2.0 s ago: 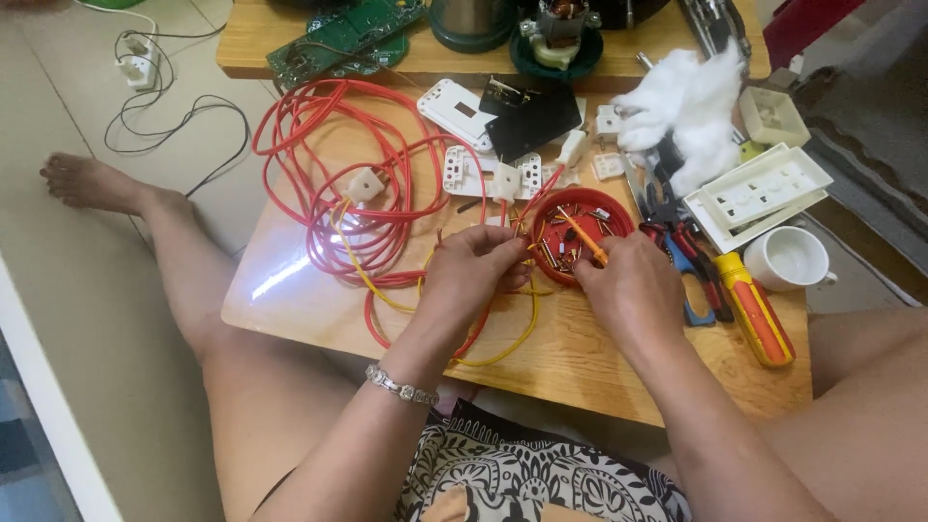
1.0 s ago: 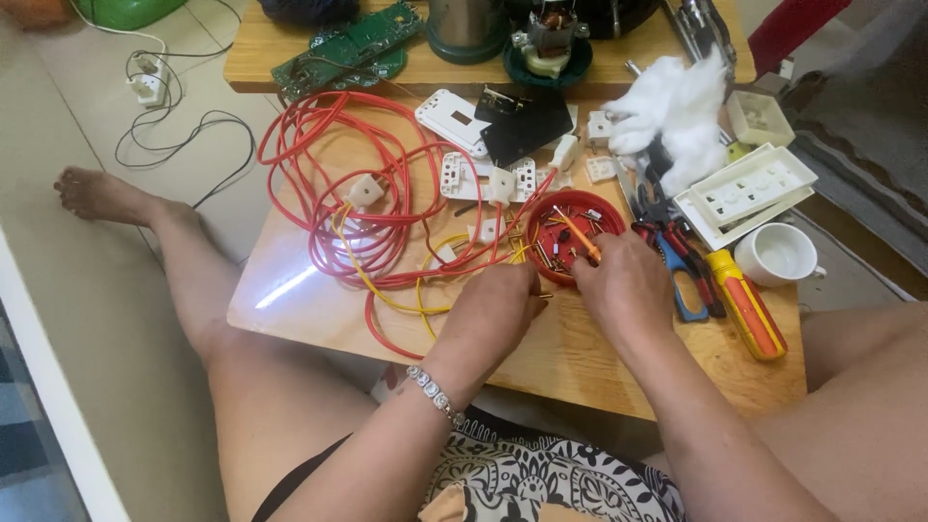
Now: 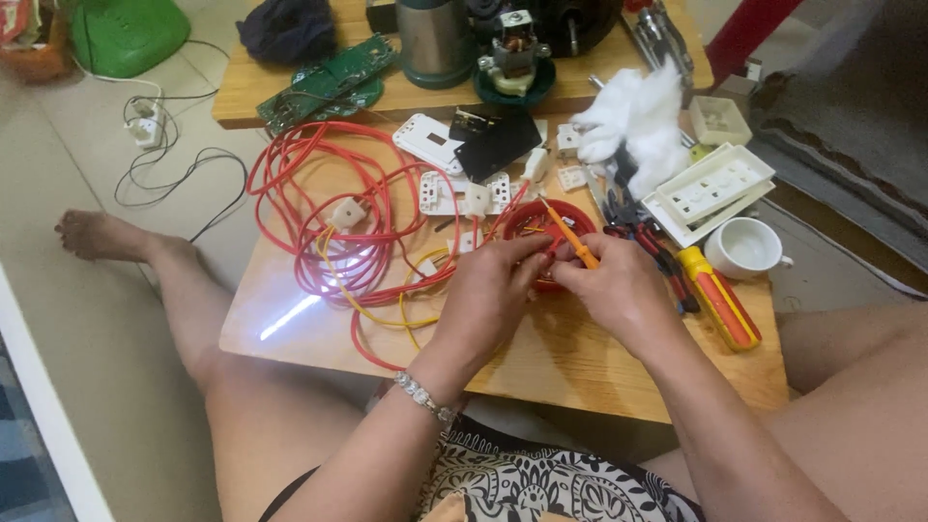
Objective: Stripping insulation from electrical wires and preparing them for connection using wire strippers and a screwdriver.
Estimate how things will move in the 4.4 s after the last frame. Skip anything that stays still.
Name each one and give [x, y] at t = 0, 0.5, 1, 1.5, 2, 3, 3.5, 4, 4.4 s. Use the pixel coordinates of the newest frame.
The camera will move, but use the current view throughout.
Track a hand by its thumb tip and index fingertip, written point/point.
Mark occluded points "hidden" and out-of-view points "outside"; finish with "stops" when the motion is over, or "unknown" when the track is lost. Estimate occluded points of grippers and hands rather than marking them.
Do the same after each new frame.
small orange tester screwdriver: [579, 246] [599, 240] [572, 239] [565, 250] [569, 251] [585, 262] [589, 266] [583, 264] [593, 267]
small brass plug pin: [548, 249] [549, 238] [528, 230] [508, 222] [512, 226] [519, 245] [520, 248] stops
left hand: [541, 260]/[555, 241] [542, 239]/[544, 234] [506, 223]/[518, 227] [501, 217]/[507, 220] [506, 217]/[510, 224] [511, 234]/[513, 241] [512, 238]/[512, 243] stops
right hand: [552, 270]/[561, 267] [564, 258]/[574, 255] [577, 253]/[564, 233] [576, 262]/[563, 244] [576, 262]/[566, 245] [581, 294]/[571, 259] [582, 288]/[574, 259] [580, 280]/[572, 260] [585, 288]/[576, 257]

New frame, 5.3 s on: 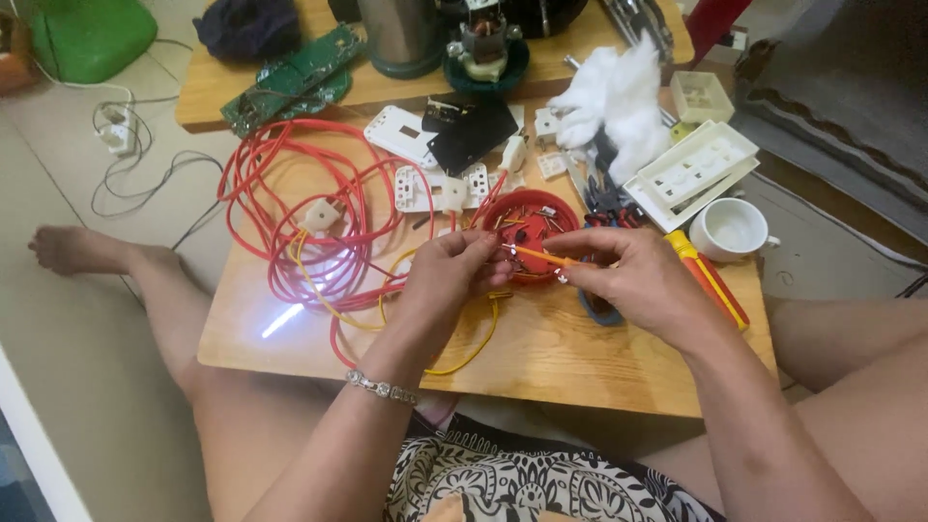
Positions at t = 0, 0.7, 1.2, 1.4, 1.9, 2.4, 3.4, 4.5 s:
small orange tester screwdriver: [560, 261] [548, 231] [546, 245] [546, 245] hidden hidden hidden hidden
small brass plug pin: [503, 244] [461, 181] [465, 153] [450, 144] [462, 183] [480, 200] [492, 213] [499, 217]
left hand: [490, 234]/[496, 240] [458, 195]/[474, 200] [460, 182]/[485, 176] [448, 175]/[476, 164] [466, 200]/[481, 199] [468, 209]/[490, 204] [481, 202]/[495, 207] [488, 205]/[498, 210]
right hand: [568, 287]/[552, 251] [558, 233]/[553, 215] [481, 278]/[467, 267] [487, 238]/[475, 223] [498, 227]/[503, 213] [497, 233]/[501, 219] [507, 233]/[521, 221] [506, 233]/[525, 215]

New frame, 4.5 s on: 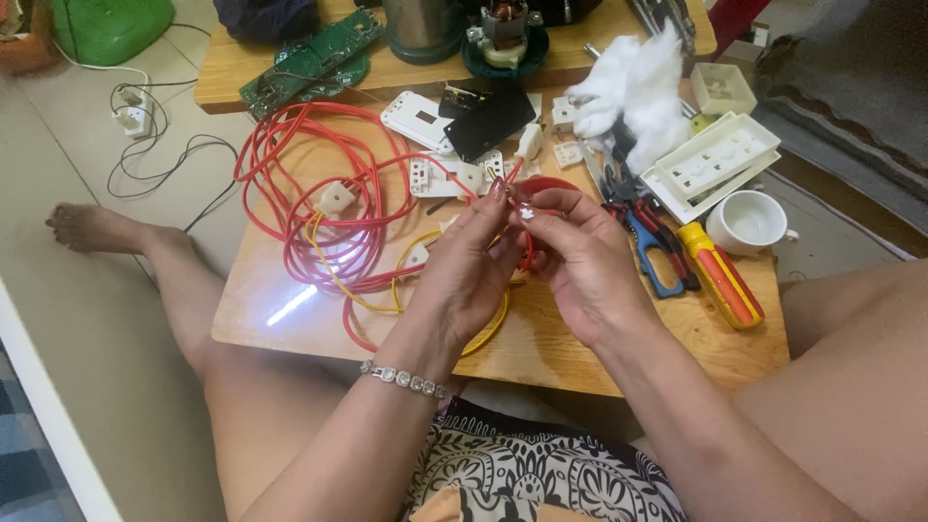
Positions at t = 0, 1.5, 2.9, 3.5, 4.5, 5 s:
small orange tester screwdriver: hidden [566, 235] [538, 217] [541, 220] [550, 231] [519, 241]
small brass plug pin: [509, 197] [466, 193] [469, 203] [473, 207] [477, 206] hidden
left hand: [499, 183]/[508, 190] [457, 192]/[461, 193] [451, 199]/[463, 196] [462, 206]/[471, 201] [463, 202]/[473, 204] [452, 210]/[434, 189]
right hand: [517, 212]/[536, 195] [566, 248]/[579, 232] [558, 227]/[560, 222] [561, 225]/[561, 224] [558, 251]/[555, 218] [477, 244]/[481, 238]

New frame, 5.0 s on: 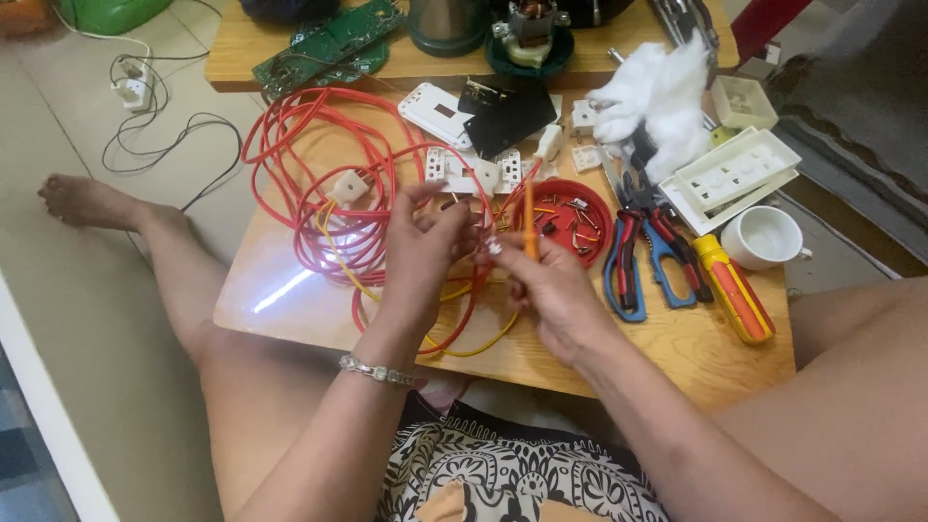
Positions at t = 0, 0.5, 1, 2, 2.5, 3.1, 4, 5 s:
small orange tester screwdriver: [531, 242] [559, 221] [552, 229] [565, 222] [561, 224] [564, 220] [581, 222] [581, 211]
left hand: [463, 207]/[444, 186] [497, 209]/[510, 195] [501, 212]/[506, 208] [518, 219]/[521, 222] [505, 215]/[511, 217] [479, 195]/[492, 183] [529, 236]/[545, 240] [482, 182]/[485, 183]
right hand: [488, 243]/[491, 237] [522, 221]/[518, 226] [510, 242]/[513, 235] [523, 246]/[530, 238] [522, 241]/[520, 234] [521, 233]/[521, 222] [539, 225]/[543, 218] [528, 219]/[539, 213]

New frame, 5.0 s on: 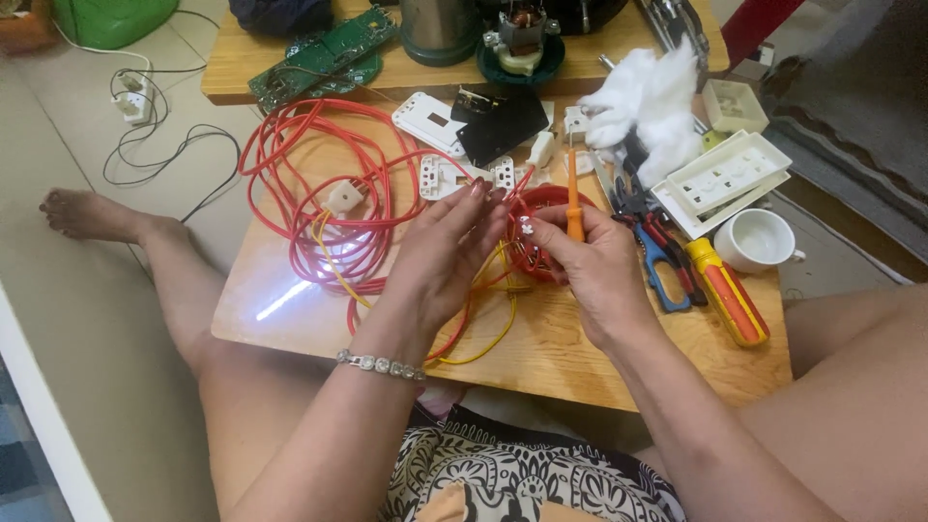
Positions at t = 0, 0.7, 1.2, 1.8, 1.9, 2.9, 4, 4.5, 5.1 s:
small brass plug pin: [489, 190] [507, 204] [509, 204] [510, 204] [508, 205] hidden hidden hidden hidden
left hand: [476, 188]/[480, 188] [494, 192]/[500, 189] [498, 189]/[498, 189] [500, 188]/[503, 190] [501, 190]/[503, 192] [491, 197]/[495, 190] [523, 208]/[521, 198] [518, 205]/[520, 197] [506, 192]/[514, 205]

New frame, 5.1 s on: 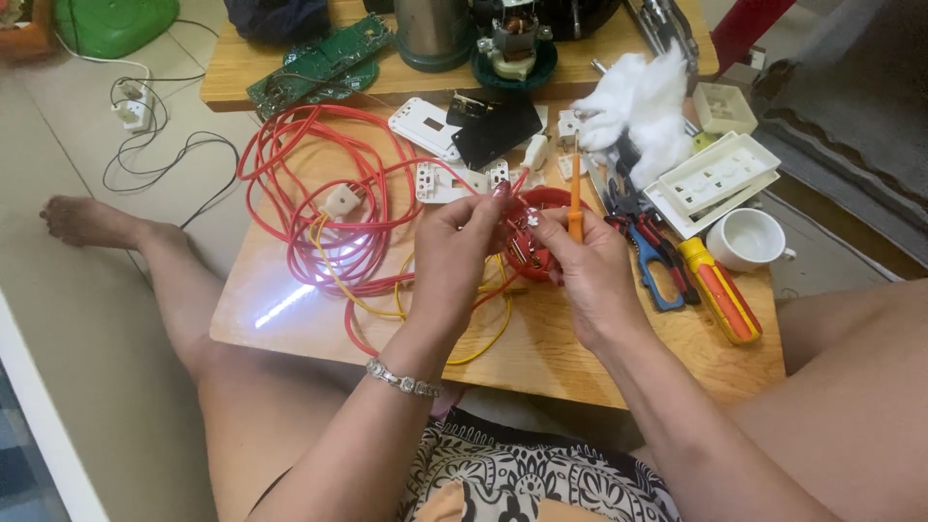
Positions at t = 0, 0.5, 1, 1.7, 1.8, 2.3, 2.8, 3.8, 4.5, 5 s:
small brass plug pin: hidden hidden hidden hidden hidden [490, 189] [500, 200] [505, 204] [508, 205] hidden
left hand: [502, 195]/[510, 207] [511, 198]/[515, 203] [515, 195]/[524, 200] [478, 196]/[486, 175] [476, 197]/[473, 167] [476, 189]/[482, 187] [488, 189]/[494, 185] [493, 188]/[495, 186] [500, 190]/[506, 185] [504, 187]/[507, 188]
right hand: [532, 217]/[537, 220] [521, 222]/[524, 222] [526, 219]/[524, 224] [523, 215]/[524, 221] [526, 217]/[528, 217] [516, 218]/[521, 204] [515, 219]/[519, 208] [520, 221]/[524, 212] [524, 221]/[526, 215] [522, 225]/[525, 204]

